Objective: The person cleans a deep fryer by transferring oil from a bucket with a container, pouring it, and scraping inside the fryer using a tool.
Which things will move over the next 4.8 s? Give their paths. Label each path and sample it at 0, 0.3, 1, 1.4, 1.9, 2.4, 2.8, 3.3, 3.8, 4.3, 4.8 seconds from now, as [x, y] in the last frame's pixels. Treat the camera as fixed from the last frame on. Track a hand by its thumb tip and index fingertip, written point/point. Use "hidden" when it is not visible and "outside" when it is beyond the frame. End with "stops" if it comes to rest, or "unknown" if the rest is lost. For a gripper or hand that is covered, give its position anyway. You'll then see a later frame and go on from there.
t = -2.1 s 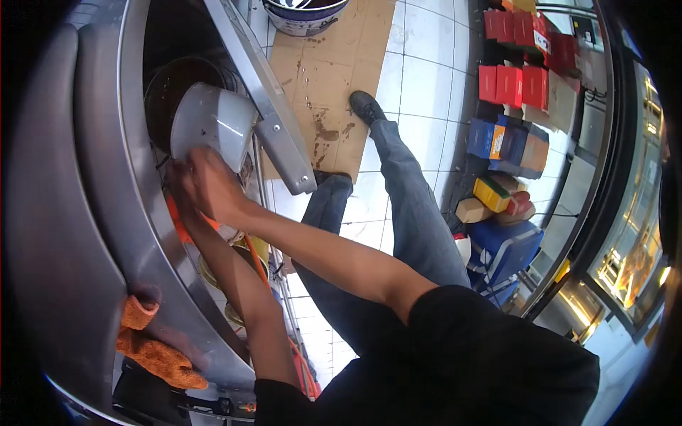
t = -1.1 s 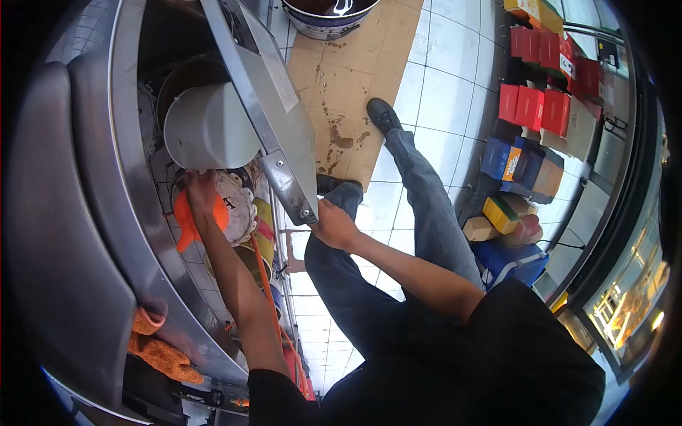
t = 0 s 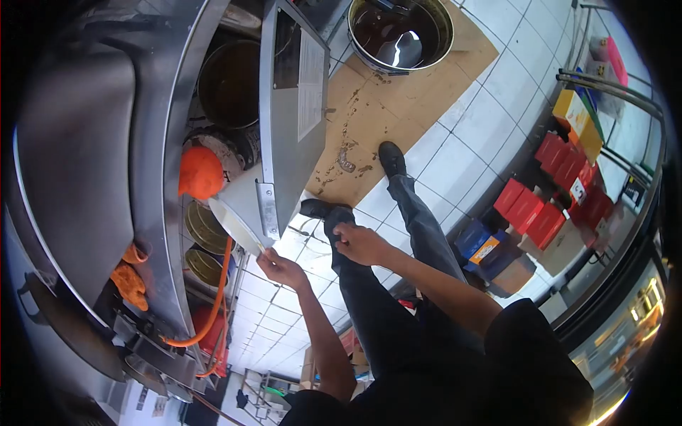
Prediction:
white plastic container: [243, 209] [292, 234] [423, 110] [416, 16] [403, 25] [399, 31] [398, 34] [393, 38] [394, 33] [399, 28] [416, 33]
left hand: [266, 250]/[271, 250] [306, 270]/[305, 267] [433, 163]/[428, 153] [435, 55]/[433, 56] [421, 59]/[415, 56] [422, 108]/[417, 105] [419, 110]/[414, 108] [425, 83]/[415, 78] [423, 49]/[422, 46] [439, 50]/[436, 43] [455, 70]/[452, 60]
right hand: [341, 243]/[341, 232] [305, 249]/[313, 221] [467, 122]/[471, 94] [435, 24]/outside [412, 40]/[398, 20] [394, 42]/[386, 28] [396, 42]/[388, 30] [408, 33]/[399, 21] [426, 32]/[417, 17] [442, 25]/[431, 13] [462, 49]/[455, 36]

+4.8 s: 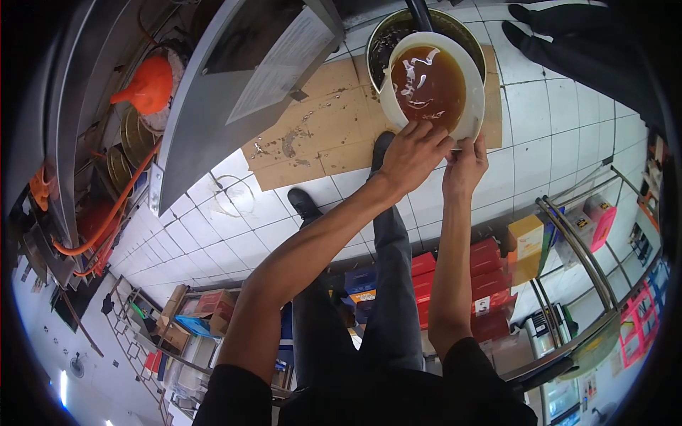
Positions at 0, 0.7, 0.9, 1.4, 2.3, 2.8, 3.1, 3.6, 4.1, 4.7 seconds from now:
white plastic container: [432, 87] [431, 104] [431, 106] [426, 106] [425, 107] [426, 107] [425, 107] [417, 114] [424, 114] [424, 112]
left hand: [437, 152]/[443, 141] [310, 223]/[307, 216] [268, 234]/[264, 230] [303, 218]/[300, 214] [297, 216]/[295, 215] [301, 211]/[299, 209] [301, 212]/[299, 209] [385, 156]/[374, 151] [395, 138]/[384, 136] [393, 141]/[380, 139]
right hand: [464, 136]/[470, 118] [453, 152]/[467, 134] [452, 155]/[466, 137] [452, 152]/[467, 134] [454, 148]/[466, 131] [452, 149]/[466, 133] [451, 150]/[464, 133] [447, 155]/[464, 136] [451, 155]/[472, 144] [463, 142]/[463, 141]

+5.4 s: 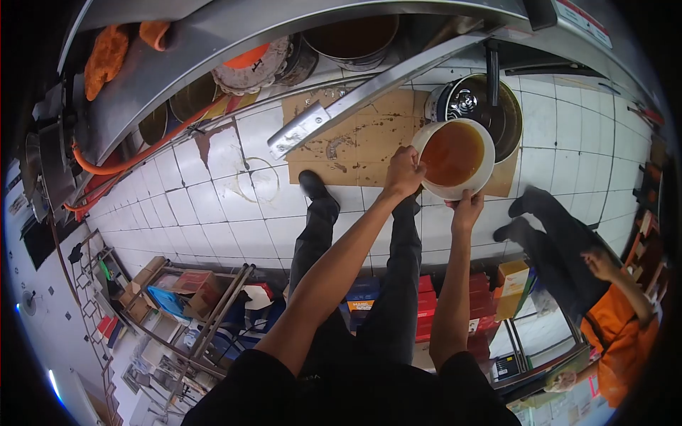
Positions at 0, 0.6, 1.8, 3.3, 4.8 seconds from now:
white plastic container: [453, 158] [322, 187] [307, 51] [319, 60] [305, 56]
left hand: [421, 165]/[413, 162] [295, 212]/[293, 207] [264, 43]/[270, 40] [288, 33]/[287, 28] [289, 17]/[289, 14]
right hand: [468, 187]/[468, 183] [343, 211]/[344, 213] [293, 68]/[305, 70] [292, 60]/[319, 56] [330, 214]/[336, 203]

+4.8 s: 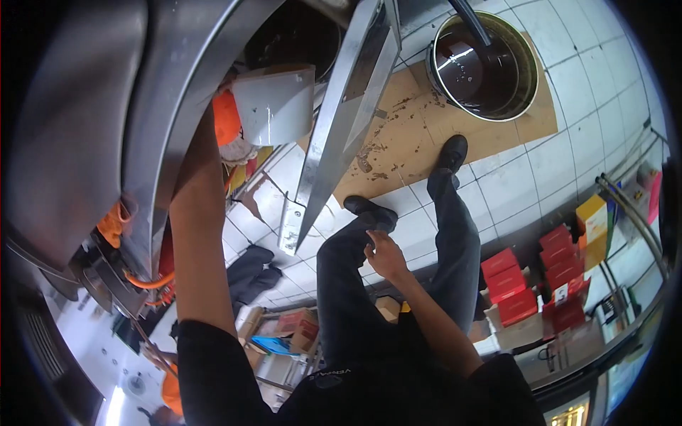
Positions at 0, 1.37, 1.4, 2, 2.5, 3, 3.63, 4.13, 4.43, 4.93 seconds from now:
white plastic container: [274, 104] [268, 90] [268, 89] [264, 80] [254, 127] [280, 230] [417, 160] [427, 146] stops
left hand: [234, 80]/[232, 79] [224, 81]/[221, 79] [224, 83]/[220, 80] [222, 111]/[216, 107] [220, 172]/[210, 171] [293, 263]/[297, 260] [424, 186]/[424, 191] [460, 195]/[449, 200] [490, 276]/[489, 275] [506, 321]/[503, 312]
right hand: [368, 246]/[371, 232] [398, 241]/[399, 229] [398, 241]/[399, 229] [407, 249]/[407, 237] [459, 234]/[456, 227] [559, 229]/[555, 219] [613, 180]/[609, 168] [609, 165]/[604, 153] [623, 178]/[616, 163] [649, 183]/[649, 180]

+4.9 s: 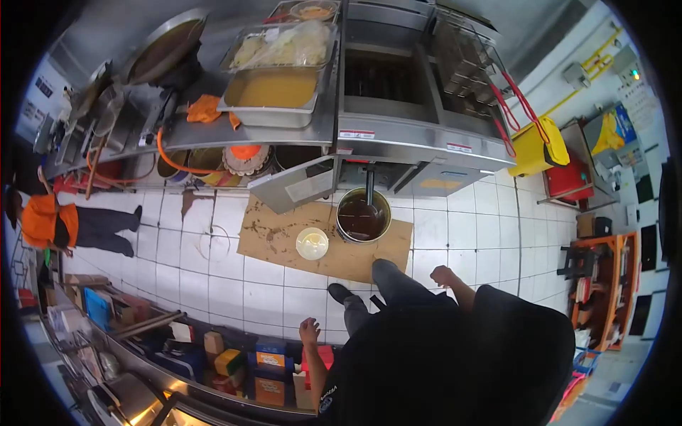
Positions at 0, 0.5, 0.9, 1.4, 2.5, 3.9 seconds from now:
red drain valve handle: [357, 162] [354, 165] [352, 167] [351, 161] [371, 176] [375, 178]
left hand: [311, 320]/[311, 318] [336, 329]/[337, 329] [470, 325]/[473, 326] [483, 307]/[485, 307] [493, 307]/[495, 306] [469, 300]/[467, 299]
right hand: [435, 277]/[436, 277] [385, 207]/[386, 207] [348, 165]/[351, 161] [342, 160]/[347, 160] [367, 191]/[368, 187] [480, 199]/[478, 200]

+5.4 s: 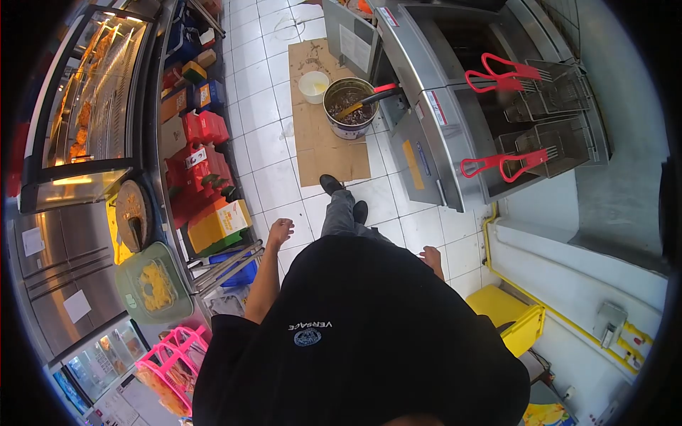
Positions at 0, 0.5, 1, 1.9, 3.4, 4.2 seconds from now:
left hand: [289, 220]/[291, 222] [291, 222]/[292, 224] [291, 221]/[293, 223] [280, 208]/[281, 210] [336, 28]/[336, 35] [376, 3]/[372, 15]
right hand: [424, 247]/[422, 246] [427, 242]/[425, 241] [429, 242]/[427, 240] [411, 226]/[409, 227] [533, 77]/[532, 87] [523, 18]/[534, 23]

